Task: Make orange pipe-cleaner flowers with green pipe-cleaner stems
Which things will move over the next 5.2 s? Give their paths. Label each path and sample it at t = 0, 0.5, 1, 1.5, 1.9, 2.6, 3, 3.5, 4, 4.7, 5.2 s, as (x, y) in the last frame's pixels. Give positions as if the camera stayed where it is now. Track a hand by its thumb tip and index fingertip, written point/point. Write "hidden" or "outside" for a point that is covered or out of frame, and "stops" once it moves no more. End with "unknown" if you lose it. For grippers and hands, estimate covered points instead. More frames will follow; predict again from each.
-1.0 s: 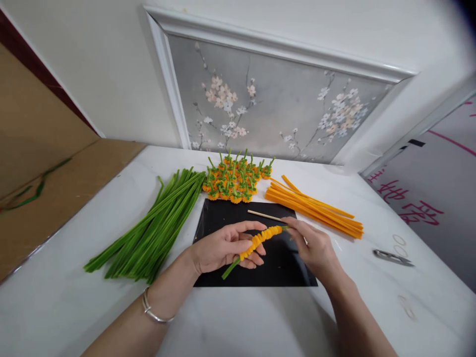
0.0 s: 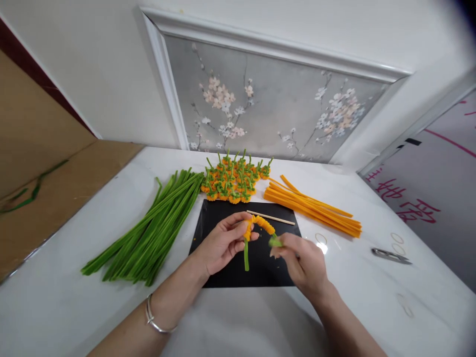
left hand: (249, 225)/(249, 217) (248, 219)/(247, 211) (249, 218)/(247, 210) (251, 219)/(248, 211) (258, 224)/(253, 216) (260, 227)/(253, 219) (255, 225)/(254, 217) (258, 226)/(255, 221) (255, 223)/(252, 220) (254, 221)/(251, 219) (252, 220)/(251, 219)
right hand: (279, 244)/(273, 253) (271, 253)/(267, 260) (275, 251)/(273, 261) (269, 249)/(271, 261) (265, 241)/(265, 249) (263, 244)/(258, 249) (269, 248)/(265, 254) (268, 245)/(264, 251) (265, 244)/(264, 251) (260, 245)/(260, 247) (261, 246)/(258, 246)

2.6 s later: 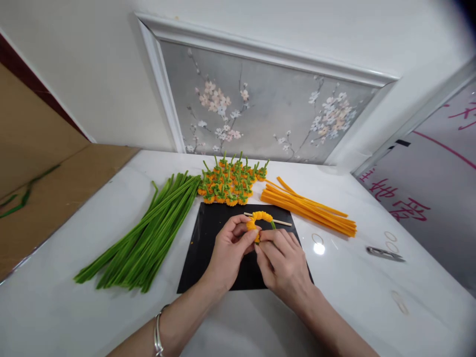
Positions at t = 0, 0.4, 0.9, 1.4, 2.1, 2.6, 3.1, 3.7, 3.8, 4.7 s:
orange pipe-cleaner flower with green stem: (258, 218) (255, 224) (257, 225) (256, 224) (256, 224) (255, 222) (263, 236) (273, 252) (273, 251) (252, 241)
left hand: (257, 229)/(250, 222) (252, 228)/(251, 220) (255, 229)/(252, 223) (253, 226)/(249, 223) (251, 224)/(248, 222) (249, 223)/(249, 222) (260, 231)/(258, 233) (271, 245)/(267, 244) (270, 245)/(268, 244) (262, 244)/(267, 245)
right hand: (261, 247)/(256, 251) (266, 250)/(263, 256) (265, 248)/(261, 254) (262, 246)/(262, 254) (257, 248)/(258, 250) (259, 248)/(256, 249) (288, 221)/(285, 215) (268, 234)/(270, 241) (269, 232)/(272, 238) (286, 221)/(286, 227)

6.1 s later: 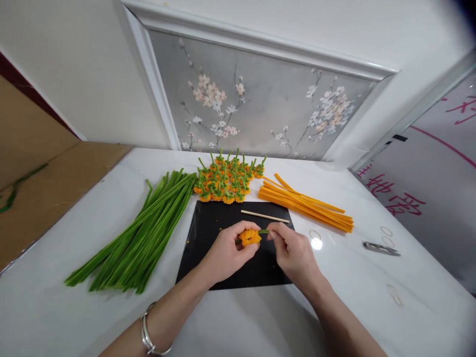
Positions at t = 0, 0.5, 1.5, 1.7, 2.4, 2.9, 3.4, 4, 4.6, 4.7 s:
orange pipe-cleaner flower with green stem: (250, 237) (251, 236) (264, 229) (265, 230) (263, 228) (258, 233) (263, 231) (250, 236) stops
left hand: (259, 245)/(261, 232) (256, 244)/(260, 220) (258, 239)/(257, 219) (259, 240)/(259, 222) (256, 237)/(254, 214) (253, 235)/(256, 245) (251, 235)/(254, 242) (256, 243)/(260, 225) (256, 239)/(257, 218) (261, 249)/(256, 220)
right hand: (275, 233)/(267, 235) (263, 240)/(257, 233) (279, 230)/(273, 230) (280, 230)/(274, 231) (279, 228)/(273, 229) (273, 232)/(269, 234) (283, 222)/(278, 226) (268, 233)/(264, 238) (266, 239)/(258, 226) (269, 237)/(259, 233)

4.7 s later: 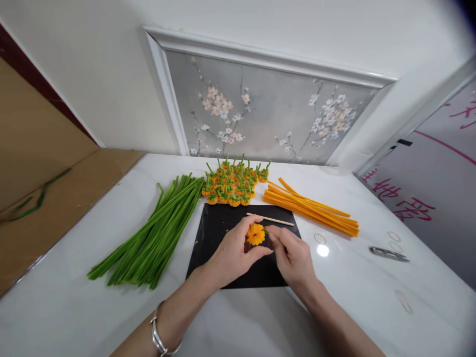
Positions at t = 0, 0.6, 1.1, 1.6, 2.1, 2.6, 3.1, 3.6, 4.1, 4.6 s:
orange pipe-cleaner flower with green stem: (256, 234) (253, 237) (256, 236) (268, 230) (262, 231) (258, 237) (258, 256) (261, 253) (257, 237) (261, 248)
left hand: (266, 248)/(262, 221) (260, 242)/(263, 233) (264, 241)/(263, 220) (259, 231)/(264, 246) (267, 239)/(264, 258) (253, 230)/(259, 223) (260, 262)/(262, 247) (264, 260)/(266, 254) (256, 238)/(258, 230) (260, 246)/(262, 239)
right hand: (274, 237)/(264, 233) (276, 238)/(269, 237) (272, 240)/(265, 233) (280, 233)/(275, 234) (272, 237)/(266, 238) (268, 238)/(264, 242) (269, 244)/(265, 249) (271, 244)/(273, 256) (280, 240)/(265, 231) (274, 253)/(265, 255)

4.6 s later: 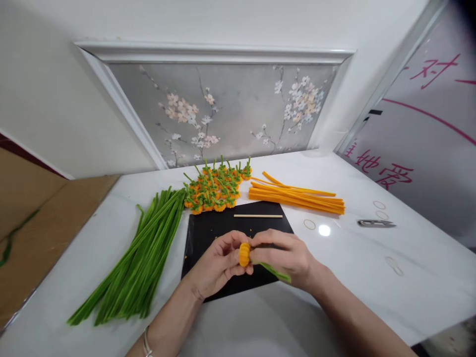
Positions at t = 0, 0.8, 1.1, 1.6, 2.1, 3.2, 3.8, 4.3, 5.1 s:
orange pipe-cleaner flower with green stem: (245, 255) (249, 262) (252, 250) (251, 249) (253, 240) (247, 231) (247, 234) (246, 242) (247, 238)
left hand: (244, 254)/(247, 245) (246, 265)/(247, 263) (246, 257)/(251, 234) (251, 247)/(256, 237) (254, 244)/(258, 226) (246, 240)/(240, 219) (243, 238)/(240, 216) (246, 244)/(248, 231) (252, 242)/(253, 236)
right hand: (257, 258)/(249, 262) (259, 254)/(247, 257) (268, 245)/(253, 248) (262, 256)/(251, 257) (265, 244)/(256, 242) (255, 239)/(247, 239) (256, 239)/(250, 243) stops

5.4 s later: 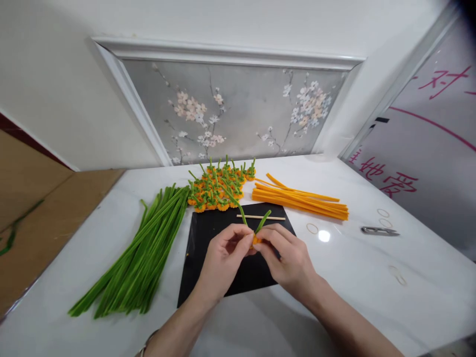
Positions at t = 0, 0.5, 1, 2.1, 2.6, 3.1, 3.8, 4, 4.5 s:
left hand: (253, 236)/(255, 239) (254, 241)/(261, 238) (247, 231)/(248, 231) (255, 240)/(260, 233) (260, 250)/(265, 233) (258, 242)/(253, 232) (253, 245)/(263, 241) (259, 246)/(263, 232) (254, 243)/(258, 237)
right hand: (262, 241)/(254, 244) (260, 238)/(258, 240) (256, 240)/(256, 231) (265, 242)/(250, 238) (264, 245)/(256, 232) (261, 235)/(264, 234) (264, 236)/(259, 242) stops

